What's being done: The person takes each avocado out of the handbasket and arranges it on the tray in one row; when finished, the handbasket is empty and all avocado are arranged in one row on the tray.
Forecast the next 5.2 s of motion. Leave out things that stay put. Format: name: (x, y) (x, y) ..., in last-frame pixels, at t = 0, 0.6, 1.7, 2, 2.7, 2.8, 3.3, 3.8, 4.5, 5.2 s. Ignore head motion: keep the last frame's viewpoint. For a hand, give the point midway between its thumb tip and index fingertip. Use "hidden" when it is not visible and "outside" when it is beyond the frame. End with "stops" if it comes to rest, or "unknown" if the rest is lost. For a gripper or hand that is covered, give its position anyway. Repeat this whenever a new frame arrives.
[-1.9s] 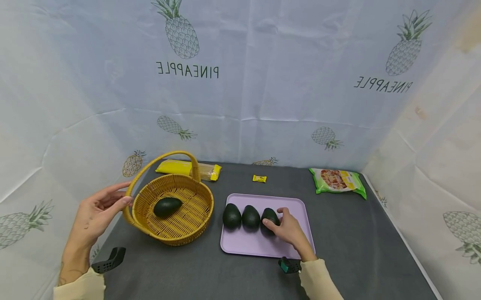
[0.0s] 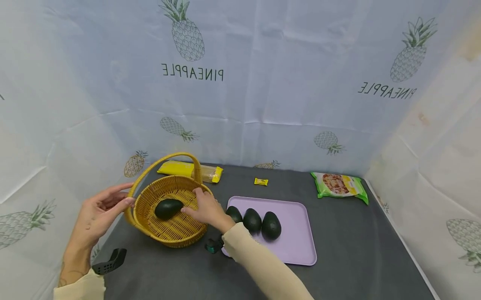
dark green avocado: (168, 208) (168, 208) (165, 210) (164, 209) (165, 210) (164, 211) (167, 212) (169, 213) (172, 208) (180, 197)
right hand: (184, 202) (170, 209) (158, 210) (158, 210) (160, 215) (159, 214) (159, 216) (163, 216) (164, 210) (173, 196)

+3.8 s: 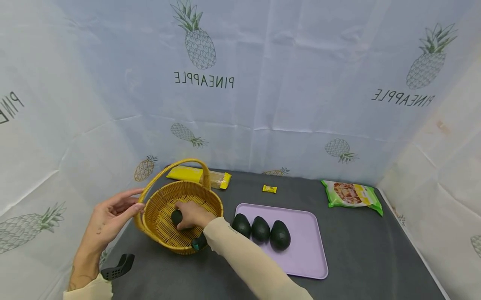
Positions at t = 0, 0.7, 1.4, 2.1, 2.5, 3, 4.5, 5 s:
dark green avocado: (178, 218) (181, 213) (189, 203) (206, 194) (224, 192) (247, 190) (302, 235) (302, 238)
right hand: (172, 221) (172, 215) (182, 201) (200, 191) (219, 188) (245, 186) (303, 232) (301, 234)

